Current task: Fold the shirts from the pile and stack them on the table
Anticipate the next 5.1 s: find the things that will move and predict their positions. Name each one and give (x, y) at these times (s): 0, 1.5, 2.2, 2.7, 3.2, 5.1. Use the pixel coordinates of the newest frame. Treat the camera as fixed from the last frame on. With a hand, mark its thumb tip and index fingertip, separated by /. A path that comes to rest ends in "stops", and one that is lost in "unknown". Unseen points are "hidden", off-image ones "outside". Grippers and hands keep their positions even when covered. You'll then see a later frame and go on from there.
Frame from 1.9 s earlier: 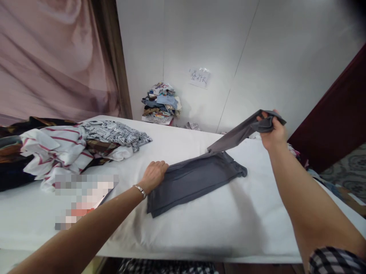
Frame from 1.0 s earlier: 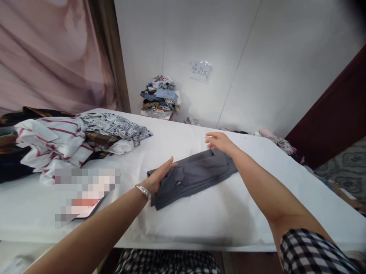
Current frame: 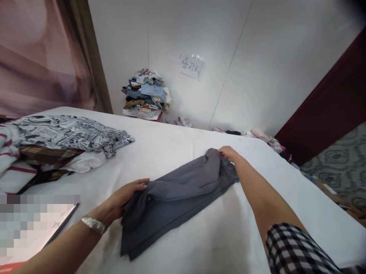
dark gray garment: (178, 196) (178, 196) (179, 196) (176, 196) (179, 195) (171, 200)
left hand: (149, 186)/(152, 178) (145, 193)/(147, 185) (148, 193)/(149, 184) (144, 194)/(145, 183) (153, 187)/(154, 180) (126, 211)/(123, 201)
right hand: (218, 151)/(216, 151) (221, 158)/(214, 156) (222, 156)/(218, 156) (212, 165)/(207, 162) (217, 151)/(216, 152) (146, 232)/(146, 205)

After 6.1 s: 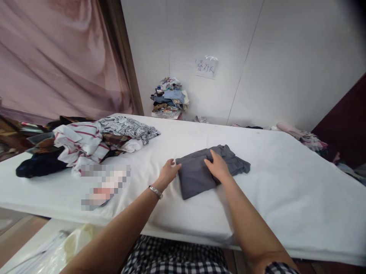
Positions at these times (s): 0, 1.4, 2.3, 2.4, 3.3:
dark gray garment: (207, 170) (190, 177) (209, 168) stops
left hand: (181, 164)/(174, 160) (165, 167)/(164, 165) (197, 171)/(194, 163) (196, 171)/(195, 164) (193, 168)/(192, 163)
right hand: (206, 159)/(210, 150) (183, 173)/(180, 162) (223, 165)/(223, 156) (223, 164)/(225, 156) (224, 164)/(220, 162)

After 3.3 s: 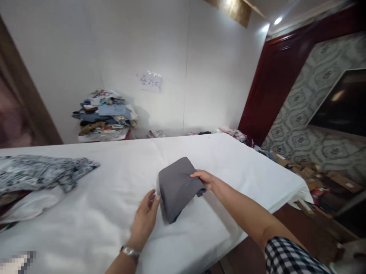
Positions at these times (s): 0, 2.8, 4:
dark gray garment: (179, 186) hidden (222, 152)
black and white newspaper-print shirt: (46, 171) (46, 171) (139, 181)
left hand: (158, 196)/(156, 191) (148, 194)/(143, 185) (183, 179)/(189, 172)
right hand: (190, 177)/(186, 176) (181, 191)/(179, 187) (173, 194)/(171, 178)

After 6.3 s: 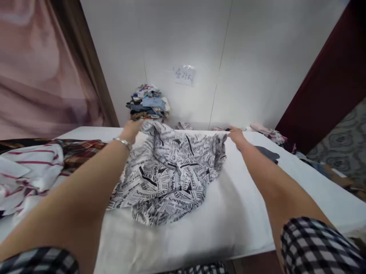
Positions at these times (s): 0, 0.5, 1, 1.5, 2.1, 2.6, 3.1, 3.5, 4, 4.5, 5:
black and white newspaper-print shirt: (170, 174) (169, 176) (164, 169) (170, 167) (181, 168) (179, 170) (186, 169) (183, 168) (186, 167) (185, 173) (188, 170)
right hand: (227, 134)/(226, 127) (207, 189)/(204, 177) (207, 181)/(206, 173) (217, 179)/(213, 178) (235, 186)/(231, 184) (220, 159)/(225, 154) unknown

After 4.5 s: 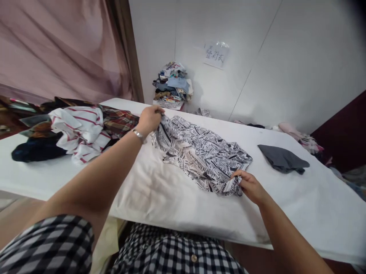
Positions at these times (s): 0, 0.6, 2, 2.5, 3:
black and white newspaper-print shirt: (200, 155) (203, 154) (191, 162) (193, 161) (192, 159)
left hand: (159, 116)/(163, 113) (181, 169)/(178, 166) (167, 151)/(159, 152) (165, 143)/(163, 145) (157, 150)/(146, 147)
right hand: (234, 179)/(232, 178) (238, 171)/(234, 169) (234, 164)/(239, 156) (232, 157)/(242, 150) (243, 166)/(253, 159)

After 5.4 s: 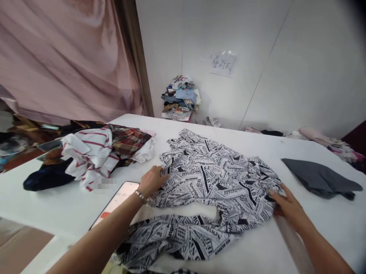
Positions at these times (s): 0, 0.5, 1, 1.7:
black and white newspaper-print shirt: (212, 183) (209, 182) (211, 185) (214, 194)
left hand: (166, 172)/(162, 173) (155, 178)/(149, 183) (155, 173)/(155, 172) (162, 208)/(156, 210)
right hand: (270, 193)/(280, 184) (271, 201)/(274, 189) (273, 204)/(271, 193) (289, 208)/(292, 198)

